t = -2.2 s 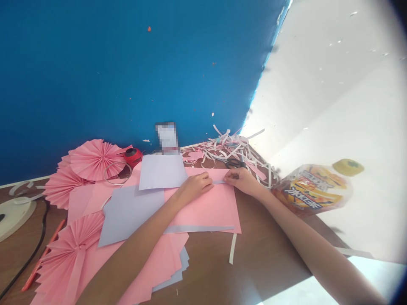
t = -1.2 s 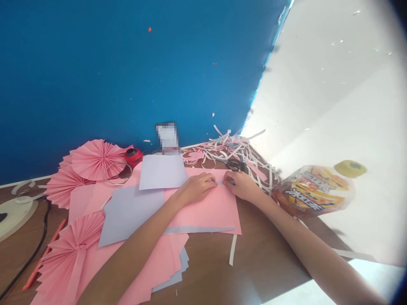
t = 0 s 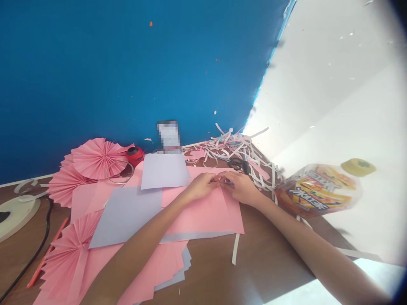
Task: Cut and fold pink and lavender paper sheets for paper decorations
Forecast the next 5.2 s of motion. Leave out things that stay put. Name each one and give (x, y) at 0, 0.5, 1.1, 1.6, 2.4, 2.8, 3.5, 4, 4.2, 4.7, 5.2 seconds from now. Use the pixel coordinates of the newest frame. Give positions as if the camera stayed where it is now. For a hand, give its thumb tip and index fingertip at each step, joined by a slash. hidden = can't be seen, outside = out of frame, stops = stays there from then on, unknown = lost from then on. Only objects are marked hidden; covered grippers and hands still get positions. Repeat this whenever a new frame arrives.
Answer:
pink paper sheet with lavender backing: (198, 209) (195, 209) (192, 209) (192, 185) (199, 174) (190, 163) (206, 167) (211, 159) (210, 158) (206, 145) (203, 146)
black-handled scissors: (236, 164) hidden hidden (230, 158) (238, 157) (213, 143) (219, 154) (226, 146) (228, 143) (229, 137) (228, 138)
left hand: (220, 182)/(220, 186) (217, 184)/(219, 187) (208, 176)/(211, 178) (193, 152)/(185, 160) (183, 153)/(176, 155) (167, 140)/(176, 137) (194, 160)/(192, 161) (202, 166)/(201, 167) (201, 165)/(203, 160) (203, 161)/(204, 155) (211, 170)/(212, 180)
right hand: (226, 184)/(217, 179) (229, 160)/(223, 161) (236, 157)/(233, 155) (235, 164)/(229, 160) (228, 156)/(227, 149) (212, 159)/(213, 149) (219, 161)/(218, 158) (225, 151)/(224, 147) (224, 149)/(225, 144) (222, 139)/(224, 135) (218, 140)/(221, 135)

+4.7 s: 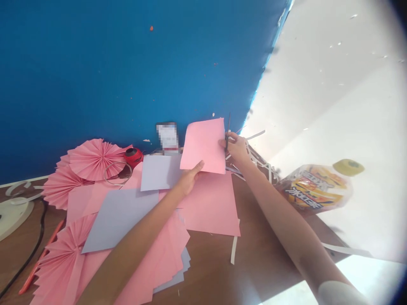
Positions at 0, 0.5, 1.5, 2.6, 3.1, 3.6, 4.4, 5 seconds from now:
pink paper sheet with lavender backing: (205, 147) (201, 148) (177, 147) (172, 149) stops
black-handled scissors: (227, 139) (226, 139) (213, 169) (210, 172) stops
left hand: (201, 162)/(203, 156) (210, 171)/(211, 181) (199, 164)/(203, 167) (198, 165)/(200, 167) stops
right hand: (220, 141)/(222, 136) (216, 141)/(219, 137) (210, 173)/(208, 168) (208, 177)/(203, 170) stops

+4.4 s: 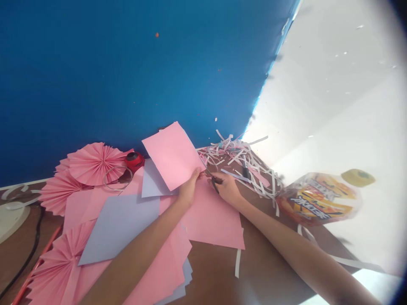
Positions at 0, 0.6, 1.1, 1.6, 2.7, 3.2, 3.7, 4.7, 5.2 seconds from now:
pink paper sheet with lavender backing: (174, 155) (175, 154) (175, 154) (176, 153) (176, 151) (176, 151) (178, 151) (181, 152) (183, 151)
right hand: (211, 181)/(205, 176) (210, 182)/(204, 175) (205, 178)/(202, 176) (204, 177)/(202, 175) (204, 177)/(201, 174) (205, 178)/(202, 175) (207, 178)/(202, 175) (204, 175)/(203, 174) (211, 171)/(207, 174)

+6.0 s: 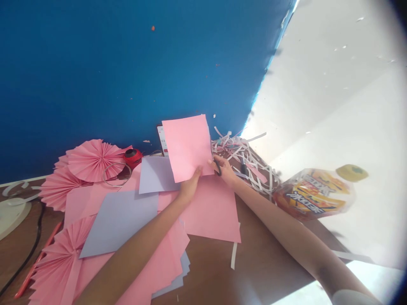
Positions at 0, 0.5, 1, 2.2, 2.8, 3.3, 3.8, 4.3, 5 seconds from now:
pink paper sheet with lavender backing: (188, 147) (189, 148) (188, 147) hidden (188, 147) (192, 147) (191, 147) (197, 149) (199, 150)
black-handled scissors: (214, 159) (215, 159) (214, 159) (214, 158) (214, 158) (217, 153) (215, 151) (221, 149) (222, 150)
right hand: (208, 161)/(209, 164) (208, 161)/(206, 160) (209, 161)/(206, 159) (208, 161)/(212, 166) (208, 162)/(206, 161) (211, 156)/(209, 154) (210, 154)/(213, 158) (216, 148)/(213, 149) (214, 155)/(214, 147)

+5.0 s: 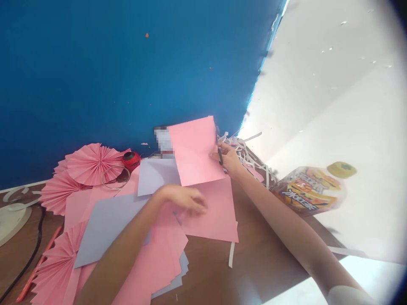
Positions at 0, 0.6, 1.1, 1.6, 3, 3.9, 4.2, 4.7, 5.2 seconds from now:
pink paper sheet with lavender backing: (196, 152) (194, 188) (201, 197) (202, 195) (202, 197) (201, 199) (202, 199) (206, 217) (206, 217)
black-handled scissors: (219, 151) (205, 169) (209, 174) (211, 173) (210, 174) (207, 173) (206, 167) (207, 165) (205, 170)
left hand: (208, 210)/(209, 203) (189, 163)/(189, 160) (192, 171)/(192, 171) (191, 170)/(193, 171) (191, 168)/(191, 171) (191, 168)/(191, 173) (192, 170)/(193, 173) (201, 173)/(202, 165) (195, 167)/(195, 167)
right hand: (211, 156)/(211, 148) (205, 181)/(203, 173) (206, 181)/(203, 180) (210, 180)/(206, 180) (209, 181)/(203, 178) (206, 181)/(203, 180) (206, 173)/(204, 173) (210, 168)/(209, 170) (212, 171)/(204, 168)

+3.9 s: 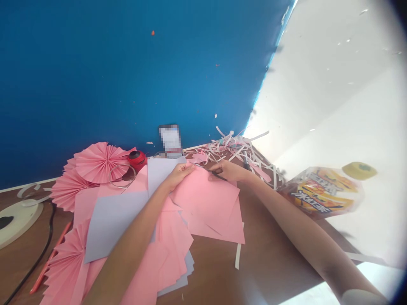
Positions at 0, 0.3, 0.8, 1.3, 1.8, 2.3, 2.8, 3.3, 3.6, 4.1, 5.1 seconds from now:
pink paper sheet with lavender backing: (206, 198) (207, 199) (211, 217) stops
black-handled scissors: (212, 172) (211, 166) (212, 164) (210, 169) (210, 171) (210, 170) (209, 167) (210, 169) (219, 163) (225, 164) (223, 167)
left hand: (196, 167)/(196, 173) (197, 169)/(198, 173) (206, 172)/(207, 164) (200, 166)/(200, 166) (196, 163)/(197, 164) (173, 164)/(182, 157) (199, 165)/(197, 173) (184, 157)/(184, 161) (175, 161)/(182, 159) (182, 161)/(183, 166) (206, 183)/(200, 177)
right hand: (211, 181)/(208, 180) (211, 173)/(209, 172) (215, 167)/(214, 170) (217, 171)/(208, 167) (217, 174)/(209, 169) (215, 172)/(209, 161) (213, 171)/(206, 163) (214, 169)/(208, 159) (222, 164)/(221, 161) (228, 164)/(227, 162) (229, 168)/(225, 168)

